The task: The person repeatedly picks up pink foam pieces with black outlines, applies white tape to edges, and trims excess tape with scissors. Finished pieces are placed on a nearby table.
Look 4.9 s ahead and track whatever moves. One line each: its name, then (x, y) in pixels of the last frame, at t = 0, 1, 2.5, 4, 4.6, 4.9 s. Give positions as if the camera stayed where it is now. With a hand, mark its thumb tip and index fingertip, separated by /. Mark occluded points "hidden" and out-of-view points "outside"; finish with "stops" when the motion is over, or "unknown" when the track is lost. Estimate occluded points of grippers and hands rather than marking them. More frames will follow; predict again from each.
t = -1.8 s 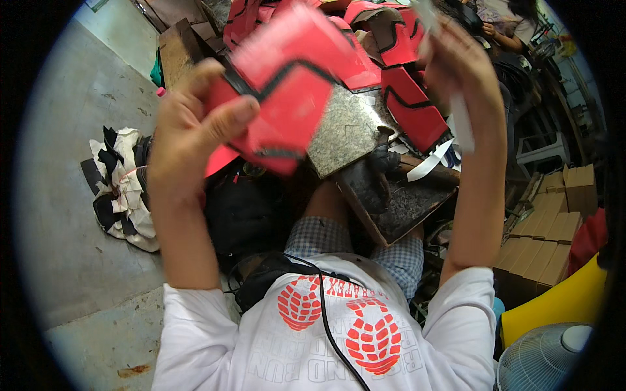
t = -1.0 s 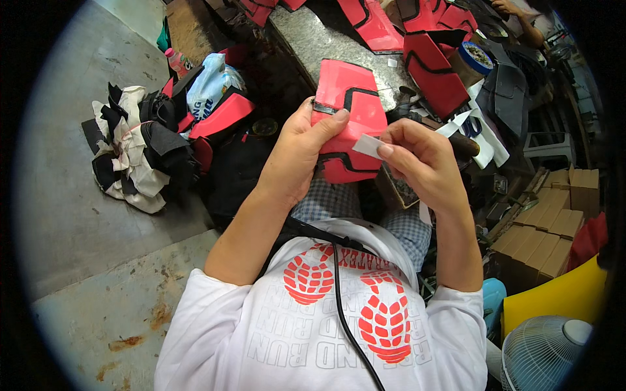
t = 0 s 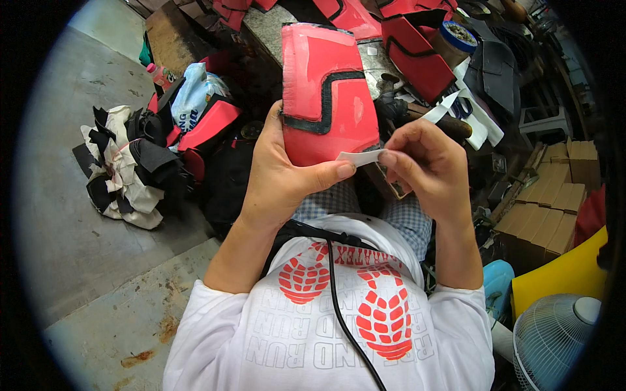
pink foam piece with black outlines: (329, 96) (341, 123) (340, 96) stops
white tape strip: (362, 157) (365, 163) (381, 105) (350, 94) (363, 96) (378, 101)
hammer with wooden handle: (423, 113) (423, 113) (423, 113) (382, 88) (384, 83) (420, 74)
left hand: (356, 163)/(318, 99) (355, 165)/(335, 109) (324, 83)/(312, 54) (318, 74)/(315, 61) (323, 66)/(322, 57) (323, 66)/(323, 54)
right hand: (382, 152)/(390, 145) (380, 156)/(386, 156) (419, 139)/(418, 116) (403, 108)/(397, 82) (399, 102)/(391, 75) (418, 100)/(415, 73)

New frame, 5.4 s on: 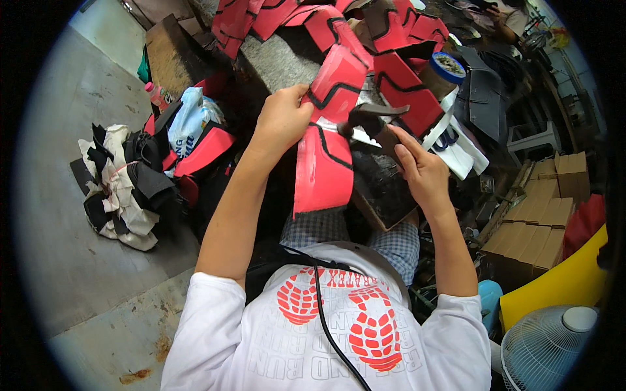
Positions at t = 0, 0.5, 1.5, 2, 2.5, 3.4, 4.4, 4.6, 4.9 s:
pink foam piece with black outlines: (327, 132) (309, 131) (318, 140) (307, 134) (301, 130) (296, 171) (316, 171) (315, 167) (311, 160)
white tape strip: (354, 134) (339, 127) (342, 131) (339, 119) (332, 115) (332, 120) stops
hammer with wooden handle: (383, 132) (400, 168) stops
blue-handled scissors: (445, 136) (445, 136) (445, 138) (463, 134) (399, 169) (384, 166) (399, 179) (400, 177) (390, 184)
left hand: (307, 105)/(306, 88) (291, 103)/(298, 89) (293, 114)/(298, 101) (280, 107)/(284, 94) (272, 105)/(274, 90) (277, 144)/(285, 126) (289, 155)/(293, 131) (286, 152)/(288, 130) (279, 154)/(278, 129)
right hand: (396, 150)/(393, 136) (459, 144)/(458, 141) (448, 140)/(446, 133) (459, 155)/(458, 150) (409, 198)/(388, 187) (380, 202)/(405, 168) (438, 197)/(385, 219) (440, 199)/(384, 220) (423, 211)/(376, 222)

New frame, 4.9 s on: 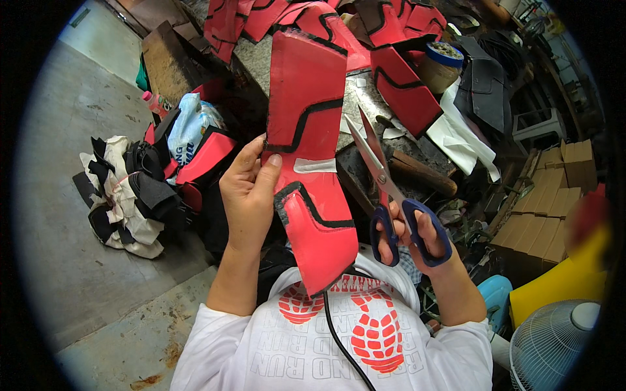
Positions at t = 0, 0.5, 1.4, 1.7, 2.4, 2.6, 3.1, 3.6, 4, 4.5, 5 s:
pink foam piece with black outlines: (307, 164) (307, 176) (377, 172) (363, 180) (348, 177) (370, 166) (515, 110) (478, 75) (495, 81) stops
blue-handled scissors: (389, 188) (404, 164) (416, 140) stops
left hand: (276, 158)/(274, 133) (284, 155)/(288, 132) (327, 124)/(349, 128) (340, 145)/(345, 143) (340, 169)/(343, 153) (335, 161)/(339, 148) (379, 137)/(375, 113) (364, 128)/(369, 111) (333, 102)/(335, 89) (333, 113)/(332, 96) (316, 116)/(322, 95)
right hand: (427, 213)/(379, 224) (424, 181)/(405, 185) (379, 160)/(369, 143) (379, 171)/(371, 151) (378, 153)/(373, 133) (423, 131)/(375, 129) (495, 118)/(491, 80) (476, 73)/(498, 59) (455, 103)/(455, 88) (442, 69)/(435, 41) (445, 64)/(460, 31)

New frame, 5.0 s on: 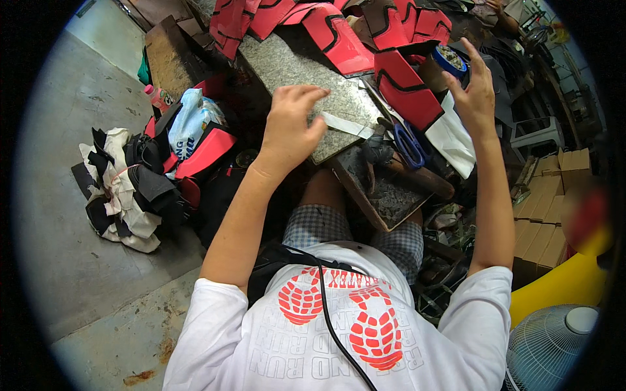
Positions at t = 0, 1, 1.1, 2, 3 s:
white tape strip: (346, 126) (373, 147) (373, 150) (395, 172) (424, 65)
left hand: (319, 115)/(325, 95) (361, 140)/(363, 141) (362, 142)/(364, 144) (380, 163)/(386, 145) (364, 74)/(364, 45)
right hand: (446, 70)/(463, 38) (387, 155)/(392, 134) (384, 154)/(387, 137) (405, 160)/(388, 168) (425, 56)/(421, 54)

